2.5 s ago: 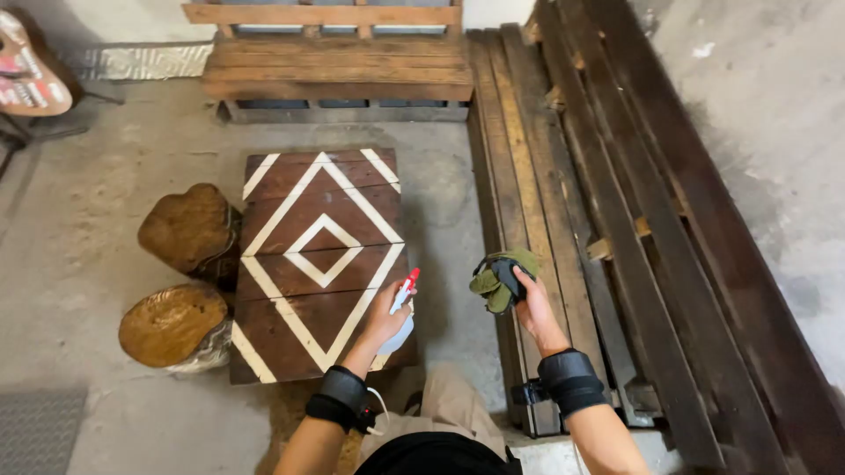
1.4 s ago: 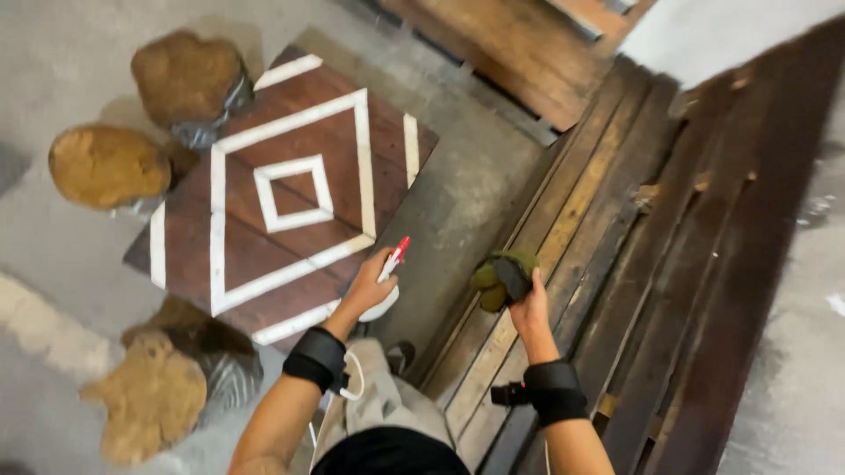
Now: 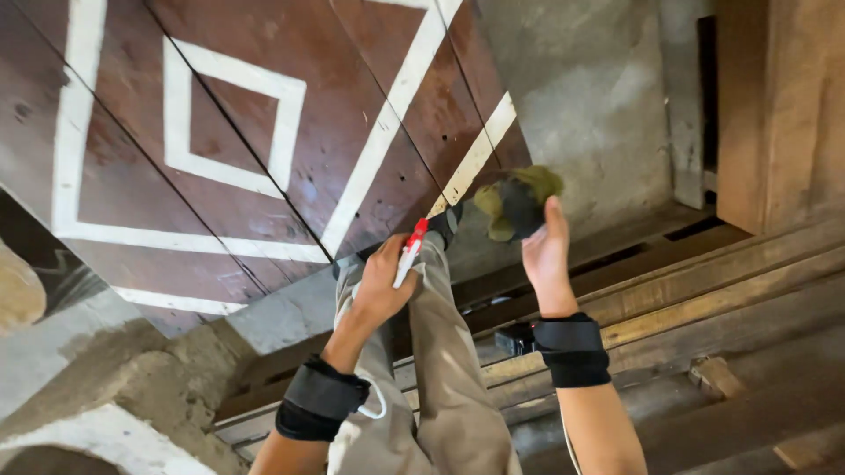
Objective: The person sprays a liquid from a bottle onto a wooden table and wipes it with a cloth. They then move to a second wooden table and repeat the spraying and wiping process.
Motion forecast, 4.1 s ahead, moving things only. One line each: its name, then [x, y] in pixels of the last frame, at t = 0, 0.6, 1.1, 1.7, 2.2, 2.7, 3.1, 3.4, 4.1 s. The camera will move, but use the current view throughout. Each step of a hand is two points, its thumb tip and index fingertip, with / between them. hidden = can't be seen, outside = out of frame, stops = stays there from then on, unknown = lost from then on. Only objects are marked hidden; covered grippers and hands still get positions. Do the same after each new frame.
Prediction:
white spray bottle with red nozzle: [408, 259] [415, 227] [383, 229] [381, 231] [419, 231] [441, 229] [415, 198] [404, 195] [353, 170]
green and black cloth: [516, 202] [518, 146] [430, 178] [420, 174] [543, 172] [547, 165] [508, 110] [496, 70] [460, 112]
left hand: [411, 269]/[410, 239] [418, 236]/[417, 211] [388, 237]/[386, 206] [384, 242]/[384, 208] [420, 239]/[425, 212] [441, 237]/[444, 209] [417, 204]/[412, 180] [408, 203]/[398, 168] [355, 180]/[349, 140]
right hand: [554, 203]/[536, 185] [526, 156]/[530, 137] [418, 204]/[403, 183] [412, 198]/[394, 176] [546, 192]/[554, 164] [554, 180]/[572, 155] [517, 125]/[524, 93] [508, 84]/[515, 50] [466, 150]/[435, 139]

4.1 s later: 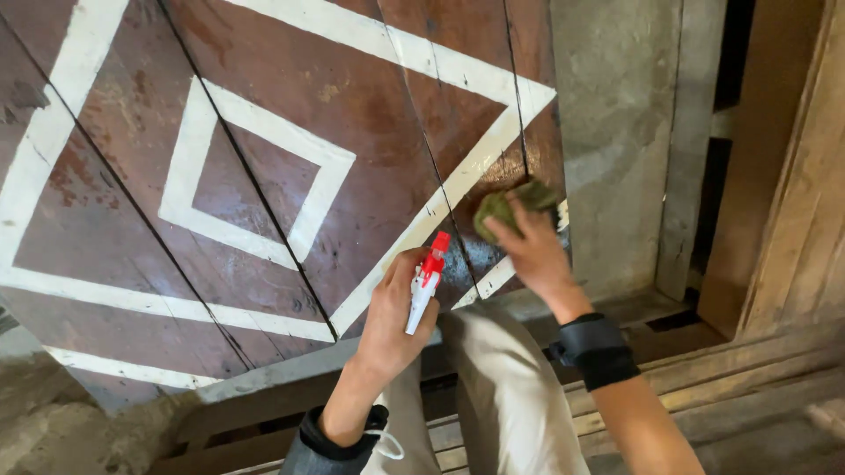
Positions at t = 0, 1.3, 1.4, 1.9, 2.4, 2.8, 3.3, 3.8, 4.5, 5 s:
white spray bottle with red nozzle: [425, 286] [434, 197] [431, 196] [406, 207] [385, 214] [399, 202] [447, 182] [490, 183] [507, 261] [528, 291]
green and black cloth: [512, 207] [544, 81] [539, 73] outside [457, 106] [478, 90] [516, 27] [542, 224] [539, 180] [553, 247]
left hand: [425, 297]/[427, 253] [443, 208]/[427, 168] [438, 205]/[426, 183] [415, 221]/[402, 176] [394, 229]/[380, 185] [407, 214]/[395, 169] [455, 198]/[447, 148] [499, 192]/[486, 148] [519, 274]/[505, 233] [538, 305]/[526, 268]
right hand: [512, 246]/[481, 229] [554, 116]/[535, 79] [546, 109]/[528, 69] outside [473, 136]/[428, 129] [489, 134]/[437, 111] [536, 73]/[497, 35] [567, 255]/[530, 260] [565, 211]/[515, 211] [568, 246]/[535, 243]

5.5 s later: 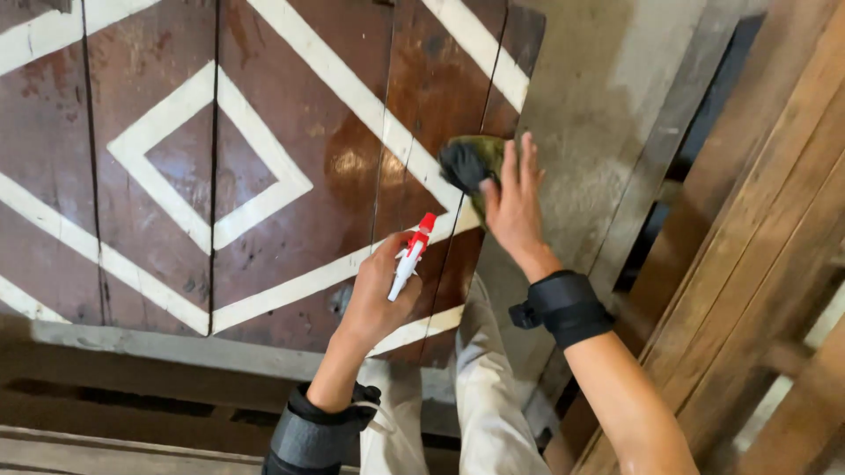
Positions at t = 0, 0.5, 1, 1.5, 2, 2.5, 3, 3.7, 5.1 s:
white spray bottle with red nozzle: [409, 260] [449, 145] [434, 121] [396, 127] [336, 160] [327, 168] [300, 189] [275, 159] [206, 141]
green and black cloth: [474, 166] [481, 95] [485, 55] [460, 12] [439, 33] [403, 108] [425, 99] [393, 49] [306, 90]
left hand: [413, 279]/[416, 238] [453, 161]/[448, 137] [445, 137]/[432, 100] [405, 142]/[398, 108] [342, 179]/[338, 139] [333, 183]/[328, 144] [308, 204]/[297, 165] [280, 173]/[273, 145] [217, 154]/[206, 116]
right hand: [487, 191]/[496, 147] [520, 120]/[510, 92] [456, 91]/[434, 64] [437, 27]/outside [454, 61]/[439, 22] [429, 135]/[398, 91] [425, 147]/[436, 110] [408, 59]/outside [322, 115]/[290, 91]

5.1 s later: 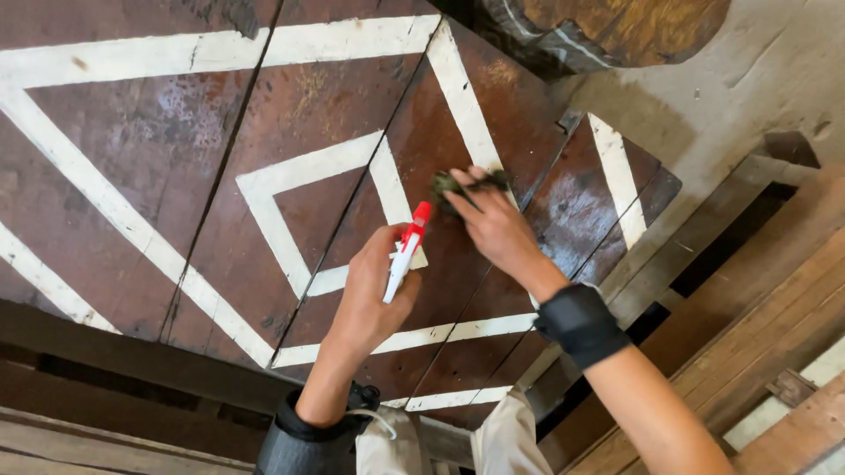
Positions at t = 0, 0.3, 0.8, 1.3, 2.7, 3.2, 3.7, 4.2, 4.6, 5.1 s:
white spray bottle with red nozzle: [405, 256] [418, 219] [393, 240] [360, 270] [392, 355] [374, 368] [372, 379] [346, 376] [334, 383] [305, 393]
green and black cloth: [466, 189] [505, 193] [439, 97] [490, 43] [520, 205] [490, 242] [436, 289] [484, 276] [388, 190] [417, 213]
left hand: [413, 272]/[411, 231] [423, 236]/[420, 200] [399, 258]/[399, 215] [370, 281]/[365, 239] [395, 366]/[395, 328] [379, 380]/[377, 340] [377, 392]/[376, 352] [352, 384]/[342, 356] [340, 393]/[332, 358] [314, 407]/[305, 369]
right hand: [472, 214]/[451, 186] [509, 218]/[497, 193] [418, 128]/[396, 92] [465, 61]/[462, 9] [515, 228]/[512, 194] [493, 259]/[479, 238] [461, 317]/[424, 301] [498, 301]/[478, 278] [390, 210]/[367, 182] [412, 220]/[402, 200]

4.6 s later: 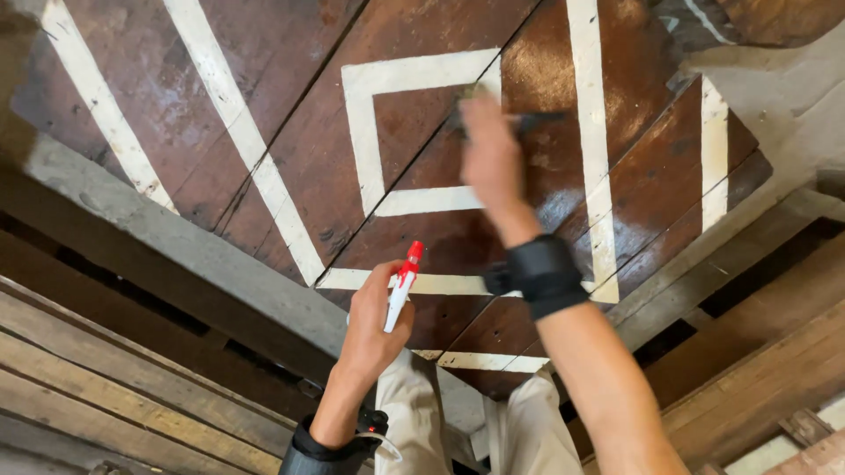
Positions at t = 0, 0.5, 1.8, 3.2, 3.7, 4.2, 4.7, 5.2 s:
white spray bottle with red nozzle: [401, 290] [373, 292] [403, 373] [336, 374] [312, 368] [301, 378] [292, 376] [299, 395]
green and black cloth: [482, 113] [503, 146] [554, 243] [485, 347] [473, 308] [338, 297] [392, 221] [429, 317]
left hand: [405, 302]/[405, 264] [379, 309]/[378, 266] [400, 384]/[409, 355] [335, 385]/[342, 354] [314, 378]/[315, 350] [303, 389]/[304, 359] [294, 388]/[294, 360] [305, 403]/[306, 375]
right hand: [478, 137]/[463, 102] [496, 153]/[489, 131] [554, 237]/[555, 207] [495, 374]/[497, 346] [480, 320]/[481, 290] [342, 322]/[312, 300] [393, 233]/[388, 196] [437, 338]/[420, 314]

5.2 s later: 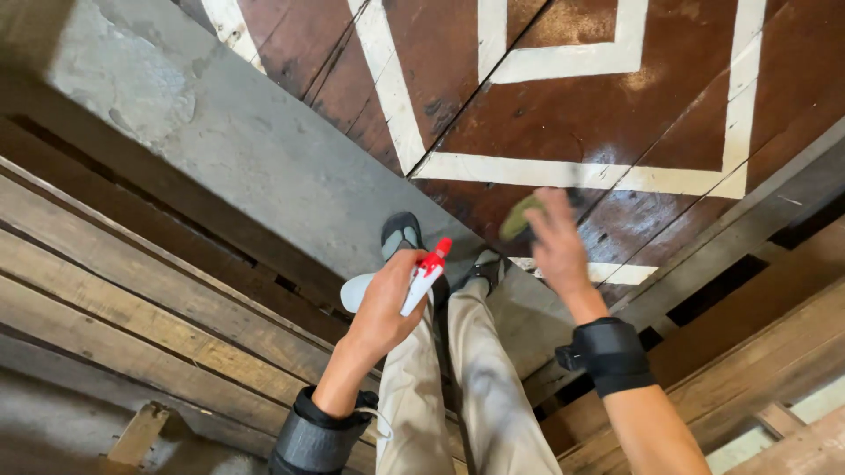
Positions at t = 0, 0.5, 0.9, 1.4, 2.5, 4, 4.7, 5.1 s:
white spray bottle with red nozzle: [417, 281] [450, 315] [472, 313] [410, 278] [320, 196] [319, 195] [371, 92] [328, 11]
green and black cloth: [535, 215] [526, 253] [580, 212] [465, 178] [474, 100] [442, 68] [535, 45] outside
left hand: [423, 292]/[426, 257] [453, 328]/[455, 291] [475, 326]/[478, 291] [411, 293]/[415, 255] [324, 213]/[324, 171] [325, 206]/[325, 167] [366, 107]/[375, 68] [322, 33]/outside
right hand: [542, 240]/[526, 211] [535, 279]/[510, 260] [572, 235]/[563, 204] [444, 211]/[440, 167] [469, 129]/[468, 74] [441, 109]/[425, 53] [524, 84]/[528, 23] [508, 7]/outside

